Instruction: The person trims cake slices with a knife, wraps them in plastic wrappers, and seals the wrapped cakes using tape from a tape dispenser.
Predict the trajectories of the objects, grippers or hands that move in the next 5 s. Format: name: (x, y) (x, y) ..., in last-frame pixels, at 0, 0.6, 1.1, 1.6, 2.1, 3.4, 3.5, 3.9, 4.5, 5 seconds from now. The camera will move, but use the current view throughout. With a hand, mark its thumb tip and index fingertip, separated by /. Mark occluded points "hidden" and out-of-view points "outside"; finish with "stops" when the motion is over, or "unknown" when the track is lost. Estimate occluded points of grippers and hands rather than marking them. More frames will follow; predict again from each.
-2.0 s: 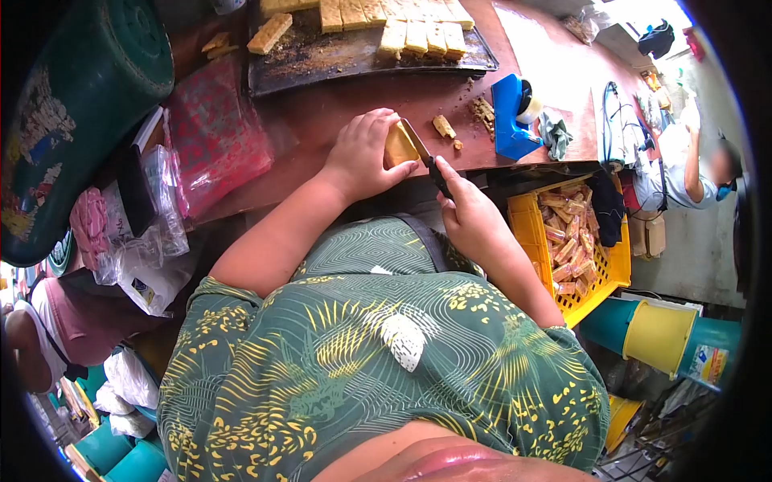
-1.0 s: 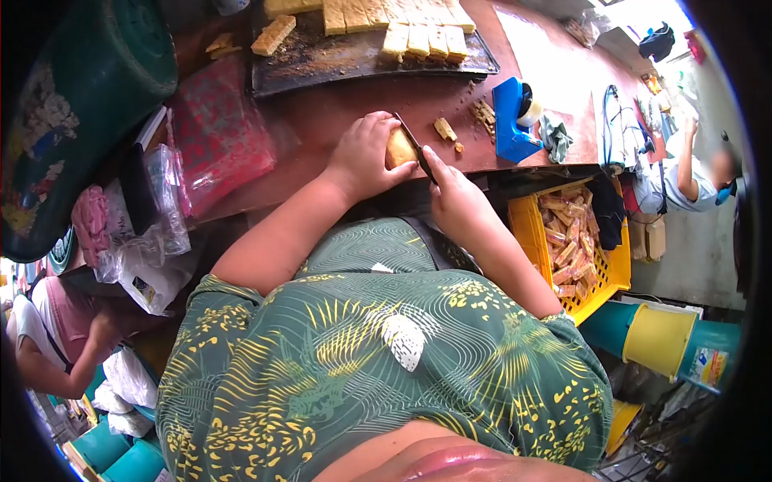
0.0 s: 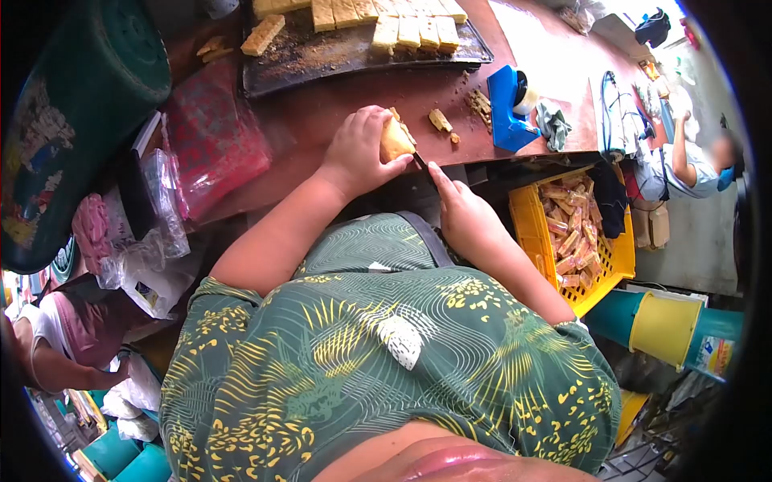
yellow cake slice: (396, 140) (394, 139) (388, 130) (363, 116) (358, 115) (319, 94) (318, 95) (322, 96) (344, 101) (377, 123)
black-handled knife: (419, 159) (417, 141) (443, 127) (426, 156) (406, 157) (534, 146) stops
left hand: (406, 159)/(389, 111) (404, 164)/(387, 102) (402, 159)/(377, 94) (379, 141)/(341, 80) (375, 139)/(340, 80) (287, 93)/(318, 75) (285, 94)/(317, 78) (296, 94)/(318, 74) (370, 118)/(304, 74) (382, 141)/(362, 84)
right hand: (448, 209)/(435, 165) (436, 177)/(425, 135) (458, 164)/(452, 126) (443, 193)/(432, 151) (431, 184)/(411, 150) (377, 211)/(356, 168) (409, 164)/(403, 120) (397, 141)/(402, 100) (371, 188)/(359, 144) (372, 156)/(387, 89)

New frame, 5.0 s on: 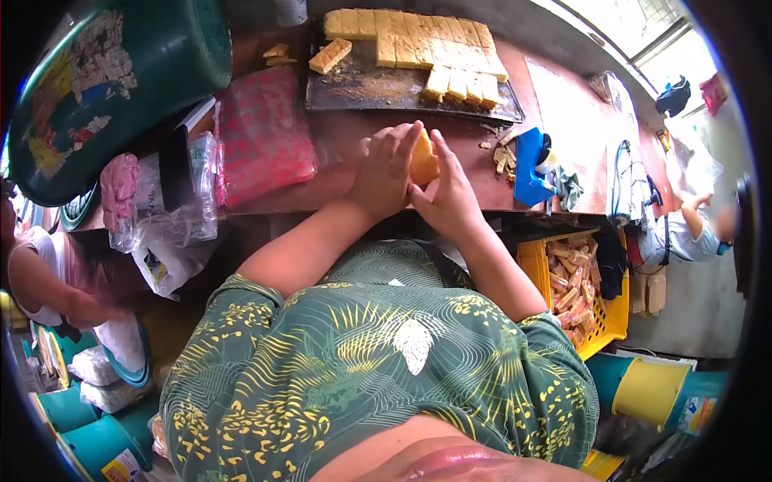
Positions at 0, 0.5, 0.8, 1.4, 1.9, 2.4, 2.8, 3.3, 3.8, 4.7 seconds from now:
yellow cake slice: (422, 159) (471, 147) (474, 147) (472, 151) (476, 144) (469, 144) (477, 157) (465, 148) (465, 152) (474, 150)
clear plastic wrapper with red print: hidden hidden hidden hidden hidden hidden hidden hidden (261, 134) (407, 161)
left hand: (422, 176)/(418, 123) (311, 122)/(289, 89) (280, 133)/(268, 129) (267, 133)/(265, 130) (455, 168)/(455, 154) (451, 165)/(448, 160) (500, 129)/(495, 125) (280, 142)/(268, 135) (270, 140)/(268, 144) (433, 220)/(438, 195)
right hand: (412, 187)/(436, 131) (473, 158)/(469, 135) (486, 157)/(469, 139) (477, 161)/(467, 139) (467, 160)/(470, 135) (460, 161)/(466, 134) (469, 157)/(472, 133) (464, 158)/(465, 135) (464, 164)/(466, 139) (477, 159)/(474, 137)

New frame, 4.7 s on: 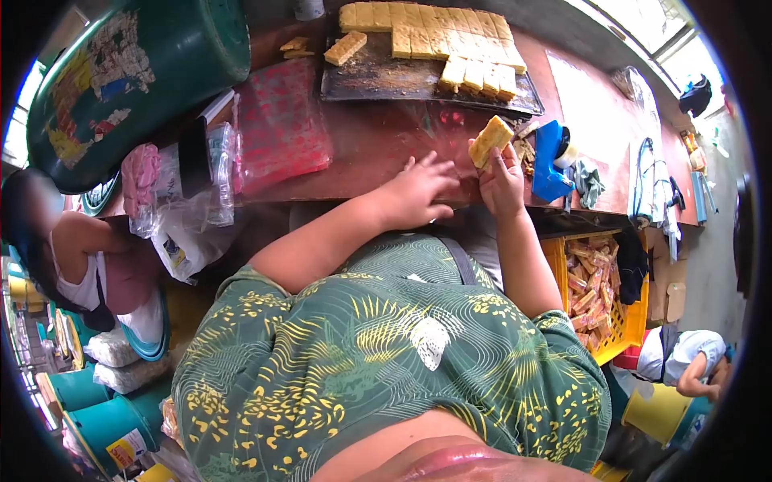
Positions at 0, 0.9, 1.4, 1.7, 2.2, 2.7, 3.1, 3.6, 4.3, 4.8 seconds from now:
yellow cake slice: (490, 141) (429, 157) (433, 161) (433, 161) (433, 161) (434, 166) (431, 160) (426, 164) (431, 155) (443, 164)
clear plastic wrapper with red print: (422, 151) (419, 176) (427, 170) (439, 136) (434, 161) (436, 161) (433, 159) (427, 164) (431, 155) (444, 164)
left hand: (447, 211)/(453, 187) (402, 187)/(389, 146) (426, 126)/(424, 105) (417, 129)/(425, 123) (438, 162)/(452, 128) (404, 149)/(408, 142) (404, 151)/(404, 144) (392, 165)/(388, 158) (426, 160)/(411, 134) (432, 188)/(442, 147)
right hand: (493, 150)/(491, 128) (433, 172)/(434, 136) (442, 220)/(435, 213) (461, 165)/(463, 155) (448, 170)/(450, 165) (465, 161)/(465, 160) (454, 161)/(458, 158) (457, 170)/(458, 162) (436, 201)/(450, 166) (448, 196)/(444, 180)

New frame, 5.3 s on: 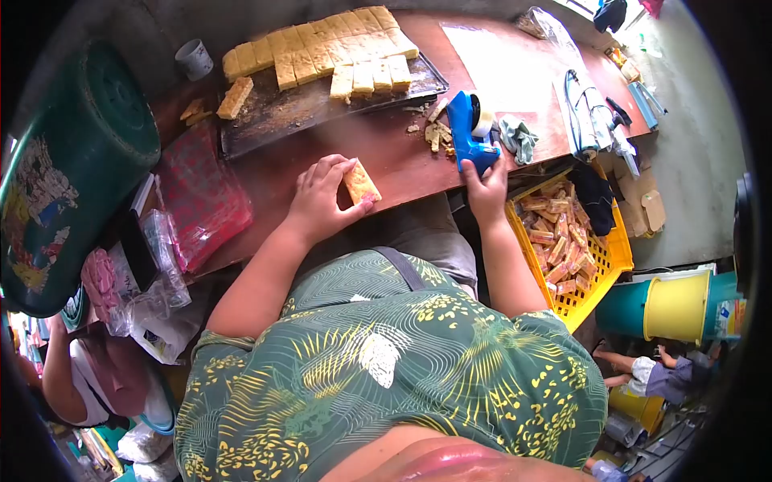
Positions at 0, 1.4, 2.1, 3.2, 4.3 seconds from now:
left hand: (366, 204)/(352, 163) (361, 206)/(349, 175) (347, 166)/(349, 152) (361, 180)/(364, 173) (363, 175)/(363, 170)
right hand: (466, 162)/(499, 145) (357, 201)/(355, 173) (461, 204)/(458, 177) (473, 262)/(474, 259) (448, 234)/(450, 232)

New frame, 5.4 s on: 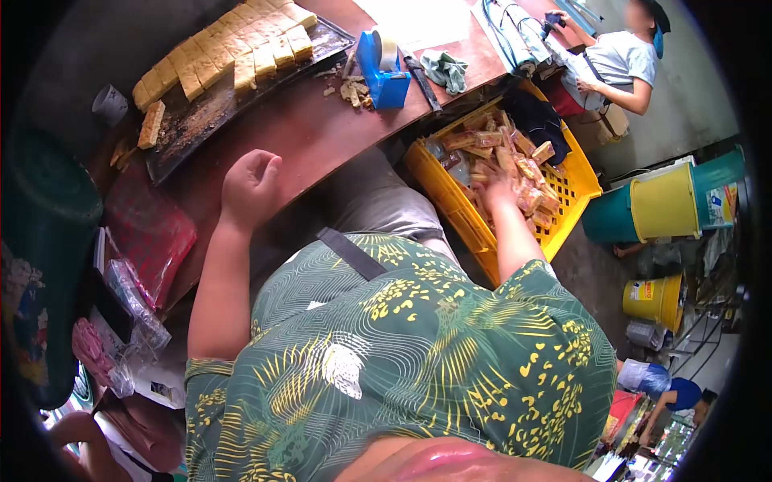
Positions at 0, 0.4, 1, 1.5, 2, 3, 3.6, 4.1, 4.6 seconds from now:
yellow cake slice: (300, 42) (300, 42) (301, 38) (310, 12) (324, 89) (318, 94) stops
left hand: (277, 158)/(276, 163) (278, 160)/(277, 158) (262, 151)/(261, 163) (253, 149)/(255, 154) (187, 167)/(188, 169) (276, 96)/(273, 100) (138, 197)/(128, 201) (147, 224)/(146, 232) (124, 224)/(131, 220)
right hand: (475, 185)/(486, 167) (505, 120)/(507, 117) (311, 51)/(307, 21) (311, 22)/(320, 14) (342, 91)/(320, 88) (333, 97)/(317, 86) stops

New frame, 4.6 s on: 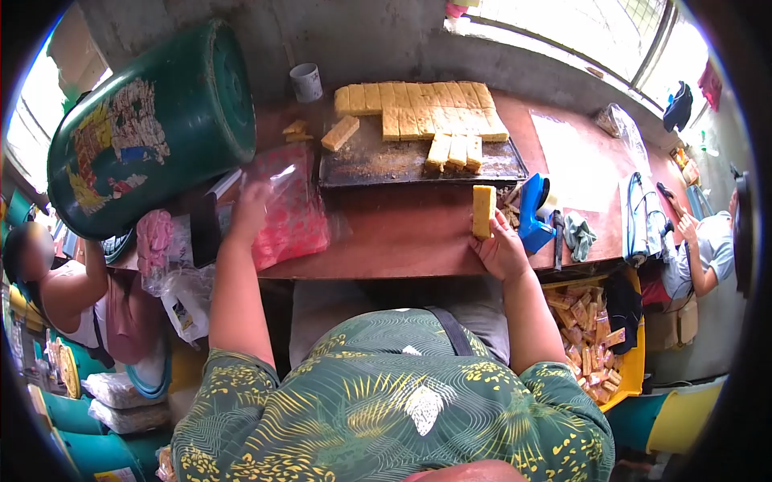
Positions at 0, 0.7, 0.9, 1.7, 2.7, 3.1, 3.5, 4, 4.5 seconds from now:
yellow cake slice: (484, 211) (461, 214) (417, 222) (417, 232) (425, 254) (425, 257) (429, 258) (430, 261) (426, 253)
clear plastic wrapper with red print: (276, 196) (405, 240) (404, 246) (410, 251) (426, 254) stops
left hand: (268, 186)/(275, 188) (396, 266)/(384, 226) (396, 265)/(383, 226) (396, 221)/(390, 204) (420, 256)/(435, 220) (411, 258)/(419, 227) (405, 249)/(405, 228) (397, 257)/(407, 254) (398, 255)/(394, 243)
right hand: (493, 220)/(486, 204) (461, 234)/(466, 199) (425, 239)/(425, 197) (430, 289)/(421, 275) (441, 260)/(442, 253) (441, 261)/(448, 250) (445, 255)/(455, 243) (455, 252)/(448, 255) (447, 254)/(452, 247)

